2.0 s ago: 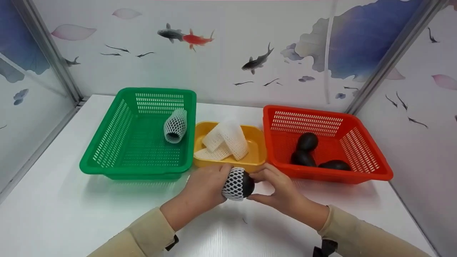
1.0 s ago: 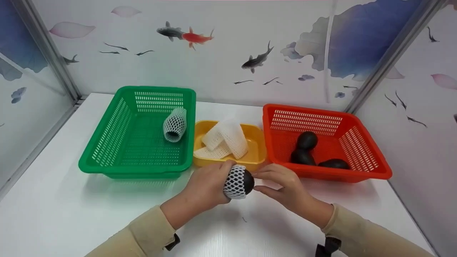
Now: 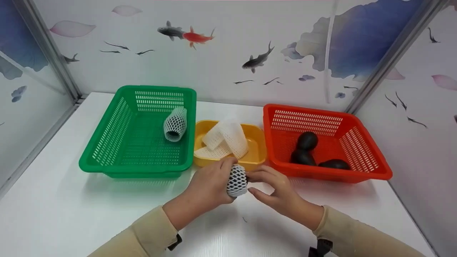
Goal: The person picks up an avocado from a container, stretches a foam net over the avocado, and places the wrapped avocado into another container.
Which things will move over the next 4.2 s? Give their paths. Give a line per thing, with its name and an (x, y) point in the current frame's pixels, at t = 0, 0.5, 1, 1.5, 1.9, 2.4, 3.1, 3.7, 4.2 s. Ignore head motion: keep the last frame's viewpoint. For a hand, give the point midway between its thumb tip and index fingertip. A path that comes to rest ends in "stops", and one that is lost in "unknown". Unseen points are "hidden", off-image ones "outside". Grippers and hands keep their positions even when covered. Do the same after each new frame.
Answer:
dark avocado: (236, 181) (236, 179) (239, 174) (237, 172) (238, 173) (239, 172) (237, 169) (244, 166) (246, 162)
white foam net: (236, 181) (236, 179) (237, 174) (236, 172) (238, 173) (241, 172) (238, 169) (241, 166) (246, 157)
left hand: (240, 179) (244, 180) (239, 174) (236, 172) (239, 172) (242, 171) (239, 171) (241, 162) (244, 163)
right hand: (249, 185) (248, 183) (254, 180) (254, 179) (252, 179) (251, 178) (260, 166) (252, 173) (259, 164)

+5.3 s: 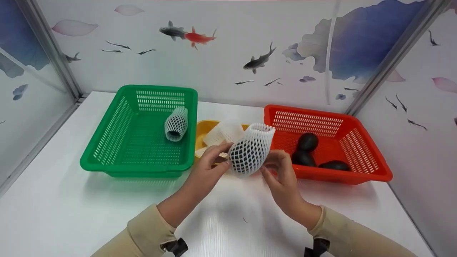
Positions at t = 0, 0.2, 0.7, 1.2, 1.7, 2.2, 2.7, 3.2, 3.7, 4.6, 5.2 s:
dark avocado: (248, 156) (248, 156) (244, 155) (243, 161) (241, 168) (236, 164) (214, 145) (192, 129) (180, 125) (161, 109) (151, 118)
white foam net: (251, 151) (251, 151) (246, 150) (244, 156) (241, 164) (236, 159) (216, 142) (196, 127) (183, 120) (163, 104) (151, 114)
left hand: (236, 153) (237, 154) (239, 158) (241, 156) (245, 161) (240, 160) (219, 144) (197, 130) (184, 122) (167, 107) (157, 120)
right hand: (265, 161) (267, 160) (259, 162) (253, 162) (245, 171) (244, 165) (230, 153) (204, 157) (184, 172) stops

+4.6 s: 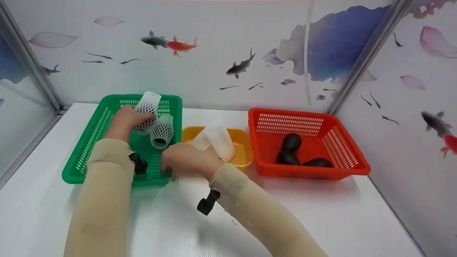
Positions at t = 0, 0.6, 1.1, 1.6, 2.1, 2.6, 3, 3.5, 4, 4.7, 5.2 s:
dark avocado: (145, 117) (135, 126) (137, 132) (138, 133) (139, 132) (134, 132) stops
white foam net: (146, 112) (136, 122) (137, 128) (139, 129) (140, 129) (134, 130) stops
left hand: (151, 115) (141, 129) (143, 132) (146, 134) (142, 130) (140, 127) (143, 114) (161, 111) (195, 116) (244, 142) (267, 167)
right hand: (172, 177) (171, 178) (172, 179) (172, 179) (174, 179) (172, 179) (167, 175) (188, 158) (213, 152) (246, 147) (269, 144)

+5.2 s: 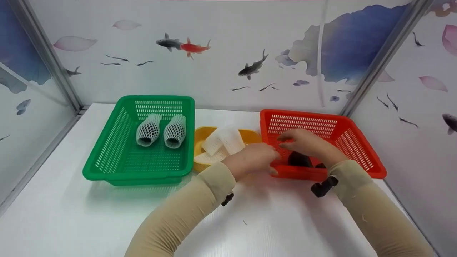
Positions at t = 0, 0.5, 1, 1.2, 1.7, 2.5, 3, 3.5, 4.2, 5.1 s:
dark avocado: (321, 166) (321, 166) (321, 166) (321, 166) (331, 162) (332, 160) (327, 158) (315, 156) (278, 165) (252, 176)
left hand: (279, 169) (284, 173) (286, 173) (286, 171) (286, 172) (288, 170) (283, 174) (287, 164) (277, 164) (256, 172)
right hand: (281, 145) (301, 151) (316, 159) (320, 161) (322, 169) (325, 166) (320, 159) (308, 160) (273, 169) (259, 179)

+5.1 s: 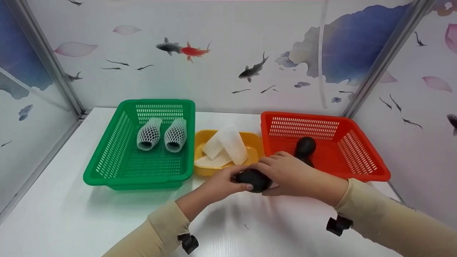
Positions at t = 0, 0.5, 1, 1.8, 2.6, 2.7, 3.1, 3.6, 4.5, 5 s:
dark avocado: (253, 180) (245, 186) (239, 197) stops
left hand: (257, 176) (246, 186) (235, 195) (239, 191) (234, 188) (233, 187) (235, 180) (236, 152) (234, 141) (236, 147)
right hand: (260, 183) (254, 190) (248, 197) (251, 196) (250, 193) (250, 193) (250, 184) (248, 172) (244, 162) (245, 162)

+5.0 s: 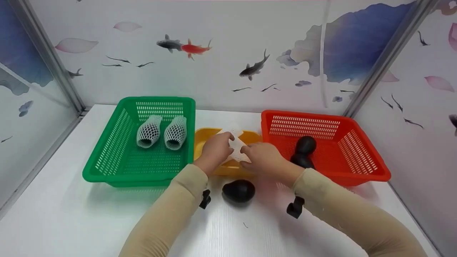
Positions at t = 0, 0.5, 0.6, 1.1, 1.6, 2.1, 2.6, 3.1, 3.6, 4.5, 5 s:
dark avocado: (239, 191) (239, 191) (239, 191) (239, 191) (239, 191) (239, 191) (239, 191) (239, 191) (243, 192) (254, 188) (259, 189)
white foam net: (236, 146) (236, 148) (236, 147) (232, 148) (229, 149) (232, 161) (231, 172) (227, 185) (223, 192) stops
left hand: (236, 145) (234, 143) (232, 142) (229, 141) (229, 138) (234, 163) (224, 175) (219, 187) (217, 195) stops
right hand: (245, 160) (248, 156) (248, 155) (245, 154) (243, 155) (238, 164) (239, 173) (245, 184) (244, 193) (257, 189) (263, 191)

